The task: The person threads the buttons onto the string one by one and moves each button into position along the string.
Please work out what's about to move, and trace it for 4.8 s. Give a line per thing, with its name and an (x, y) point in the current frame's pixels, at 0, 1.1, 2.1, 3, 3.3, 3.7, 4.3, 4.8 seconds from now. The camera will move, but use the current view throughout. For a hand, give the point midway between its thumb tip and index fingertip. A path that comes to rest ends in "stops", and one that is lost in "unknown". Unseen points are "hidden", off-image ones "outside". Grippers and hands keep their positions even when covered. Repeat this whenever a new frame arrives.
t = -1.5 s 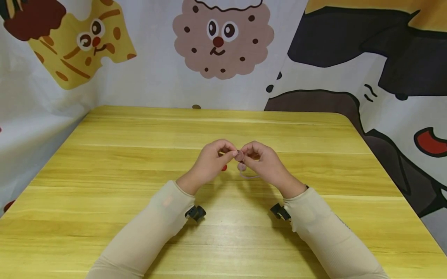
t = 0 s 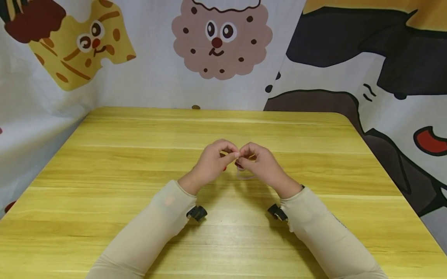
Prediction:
left hand: (240, 154) (236, 151) (232, 150) (216, 144) (211, 145) (204, 146) (200, 155) (198, 159)

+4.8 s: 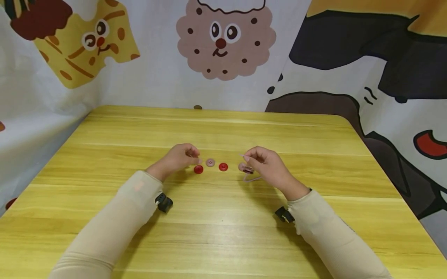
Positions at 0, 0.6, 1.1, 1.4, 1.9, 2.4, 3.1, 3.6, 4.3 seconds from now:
red button: (198, 169) (198, 169) (199, 169) (199, 169) (199, 169) (199, 169) (201, 168) (204, 160) (207, 151)
left hand: (201, 159) (202, 164) (202, 169) (201, 172) (201, 174) (201, 174) (203, 172) (206, 164) (210, 154)

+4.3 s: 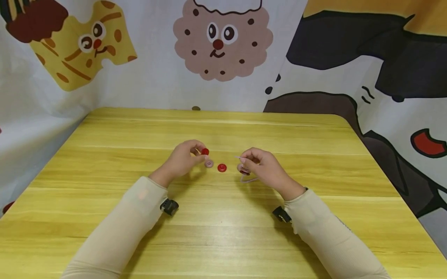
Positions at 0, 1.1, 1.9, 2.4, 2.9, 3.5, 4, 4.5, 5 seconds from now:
red button: (205, 152) (216, 153) (226, 154) (229, 155) (232, 156) (233, 156) stops
left hand: (208, 155) (219, 154) (229, 156) (233, 157) (235, 158) stops

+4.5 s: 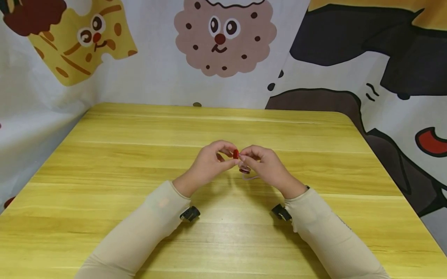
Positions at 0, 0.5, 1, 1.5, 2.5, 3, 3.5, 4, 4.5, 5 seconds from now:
pink string with threaded buttons: (244, 171) (244, 171) (244, 171) (245, 172) (244, 171) (244, 172) (244, 173) (241, 171) (232, 170) (234, 170)
red button: (236, 154) (237, 155) (238, 155) (238, 156) (240, 158) (239, 157) (238, 159) (238, 160) (231, 164) (233, 167)

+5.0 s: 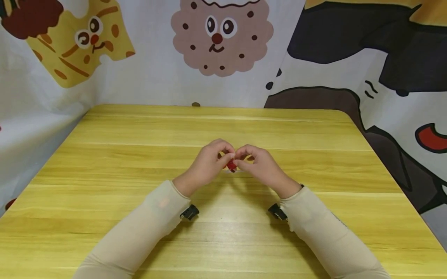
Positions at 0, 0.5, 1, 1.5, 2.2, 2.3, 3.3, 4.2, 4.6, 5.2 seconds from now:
pink string with threaded buttons: (233, 170) (234, 173) (236, 178) stops
red button: (231, 166) (233, 170) (237, 173) (237, 173) (239, 173) (240, 172) (242, 171) stops
left hand: (236, 156) (236, 154) (235, 152) (234, 154) (234, 155) (233, 155) (226, 151) (211, 142) (209, 143) (210, 151)

